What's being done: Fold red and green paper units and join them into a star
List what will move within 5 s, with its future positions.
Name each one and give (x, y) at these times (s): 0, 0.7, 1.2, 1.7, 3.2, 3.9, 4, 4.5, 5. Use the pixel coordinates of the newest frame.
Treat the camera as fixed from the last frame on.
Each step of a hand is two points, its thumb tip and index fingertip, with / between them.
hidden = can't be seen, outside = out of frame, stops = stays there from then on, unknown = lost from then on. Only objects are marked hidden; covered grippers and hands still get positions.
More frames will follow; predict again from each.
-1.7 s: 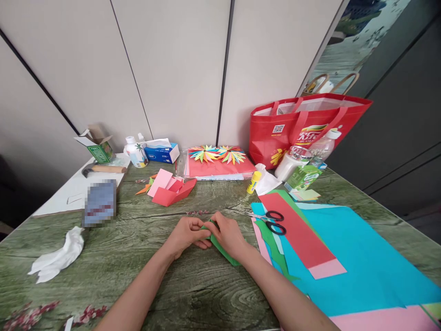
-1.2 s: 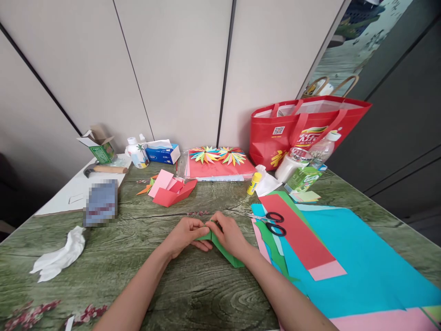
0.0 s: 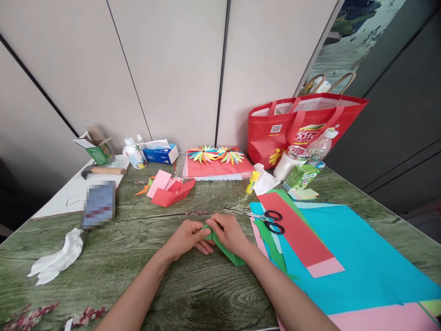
green folded paper unit: (222, 246) (223, 246) (210, 214) (211, 209) (213, 233) (213, 234) (214, 235) (205, 231) (206, 229)
left hand: (214, 231)/(214, 242) (216, 232)/(216, 244) (203, 214)/(203, 216) (214, 228)/(210, 230) (202, 221)/(204, 215) (209, 221)/(208, 217) (208, 225)/(210, 221) (203, 218)/(205, 222) (203, 221)/(203, 224)
right hand: (209, 221)/(213, 232) (209, 221)/(215, 230) (219, 207)/(227, 194) (216, 209)/(214, 214) (210, 218)/(214, 229) (211, 218)/(212, 223) (210, 218)/(212, 223) (211, 221)/(210, 223) (208, 230)/(204, 225)

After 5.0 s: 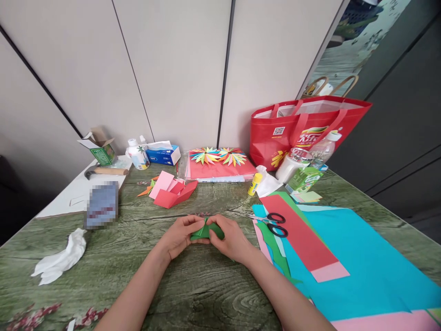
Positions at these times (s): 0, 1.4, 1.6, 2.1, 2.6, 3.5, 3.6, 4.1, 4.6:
green folded paper unit: (209, 231) (212, 230) (212, 231) (211, 238) (213, 240) (221, 247) (221, 246) (222, 245) (223, 250)
left hand: (207, 222)/(206, 225) (207, 224)/(205, 225) (211, 227)/(206, 227) (208, 228)/(205, 226) (208, 229)/(203, 228) (215, 235)/(206, 234) (213, 228)/(208, 235) (212, 234)/(213, 238) (216, 233)/(212, 241)
right hand: (211, 232)/(207, 226) (204, 235)/(205, 224) (201, 239)/(204, 225) (212, 230)/(206, 218) (212, 231)/(204, 220) (208, 224)/(209, 228) (209, 223)/(210, 227) (210, 225)/(209, 228) (207, 227)/(208, 231)

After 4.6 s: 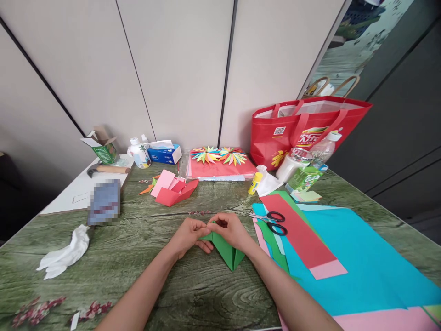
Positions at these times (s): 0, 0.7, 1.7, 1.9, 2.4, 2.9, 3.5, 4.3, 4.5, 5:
green folded paper unit: (223, 246) (227, 245) (227, 240) (223, 237) (219, 241) (222, 240) (221, 193) stops
red folded paper unit: (176, 194) (176, 194) (176, 194) (176, 194) (176, 194) (176, 194) (176, 194) (181, 197) (191, 207) (191, 202)
left hand: (216, 230)/(213, 238) (213, 230)/(211, 237) (216, 226)/(214, 235) (213, 221)/(211, 230) (211, 225)/(209, 234) (209, 220)/(209, 222) (177, 205)/(168, 200) (174, 201)/(169, 197) (177, 204)/(171, 198) (204, 213)/(203, 203)
right hand: (208, 225)/(208, 229) (212, 221)/(219, 228) (213, 219)/(213, 222) (214, 226)/(211, 219) (214, 222)/(210, 222) (215, 215)/(217, 218) (233, 202)/(236, 203) (225, 202)/(221, 201) (222, 202)/(215, 206) (220, 212)/(217, 210)

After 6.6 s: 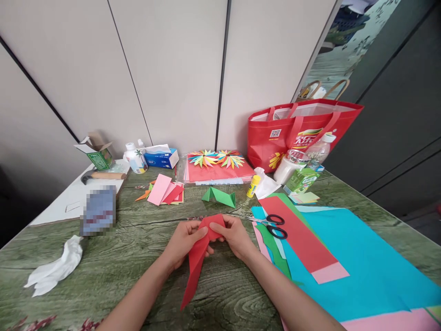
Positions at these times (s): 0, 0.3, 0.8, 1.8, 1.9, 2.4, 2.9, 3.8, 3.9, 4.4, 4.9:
red folded paper unit: (200, 248) (199, 250) (196, 247) (194, 257) (194, 257) (194, 260) (194, 257) (193, 263) stops
left hand: (213, 228)/(215, 232) (213, 228)/(212, 232) (210, 225)/(211, 229) (208, 227)/(206, 243) (208, 228)/(205, 245) (208, 229)/(205, 247) (212, 239)/(207, 247) (214, 246)/(208, 248) (214, 246)/(208, 247) (216, 249)/(209, 249) (216, 243)/(210, 244)
right hand: (210, 223)/(209, 226) (212, 224)/(210, 227) (219, 214)/(203, 215) (212, 226)/(204, 223) (213, 227)/(204, 227) (211, 238)/(206, 230) (212, 233)/(210, 231) (208, 241)/(210, 241) (207, 237)/(208, 239) (208, 236)/(207, 236) (207, 231)/(205, 232)

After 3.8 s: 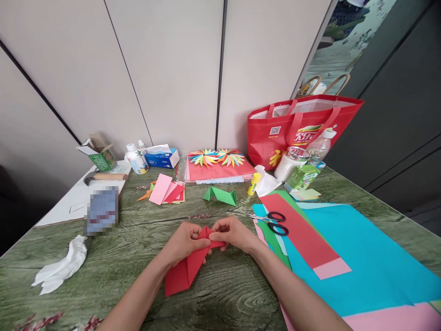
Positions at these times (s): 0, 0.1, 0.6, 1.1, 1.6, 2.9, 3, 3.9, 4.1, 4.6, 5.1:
red folded paper unit: (194, 260) (195, 260) (197, 260) (197, 258) (198, 254) (198, 252) (198, 253) (190, 250) (190, 250) (195, 255) (201, 267)
left hand: (215, 243)/(209, 246) (215, 243)/(209, 245) (217, 246)/(210, 247) (217, 241)/(211, 241) (215, 232)/(212, 236) (214, 229)/(211, 233) (214, 229)/(213, 232) (209, 227)/(206, 231) (209, 228)/(206, 231) (215, 234)/(210, 238) (221, 241)/(218, 247)
right hand: (209, 238)/(212, 238) (208, 235)/(209, 236) (209, 234)/(209, 234) (208, 229)/(206, 230) (209, 226)/(204, 231) (210, 227)/(206, 231) (210, 226)/(206, 230) (212, 224)/(214, 231) (211, 226)/(215, 235) (211, 219)/(216, 234) (209, 226)/(216, 239)

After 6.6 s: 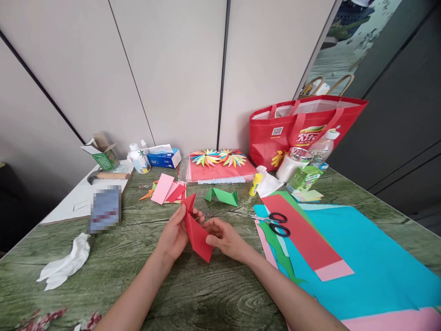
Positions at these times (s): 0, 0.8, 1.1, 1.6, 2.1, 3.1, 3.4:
red folded paper unit: (196, 232) (205, 218) (206, 225) (209, 225) (211, 216) (203, 249) (204, 252)
left hand: (188, 205)/(193, 207) (197, 212)/(205, 202) (211, 228)/(216, 220) (199, 211)/(221, 216) (211, 224)/(210, 209) (216, 232)/(216, 241) (218, 231)/(217, 241)
right hand: (204, 240)/(204, 231) (225, 216)/(228, 214) (225, 211)/(229, 198) (221, 212)/(222, 206) (232, 203)/(221, 205) (212, 226)/(212, 222) (213, 226)/(213, 228)

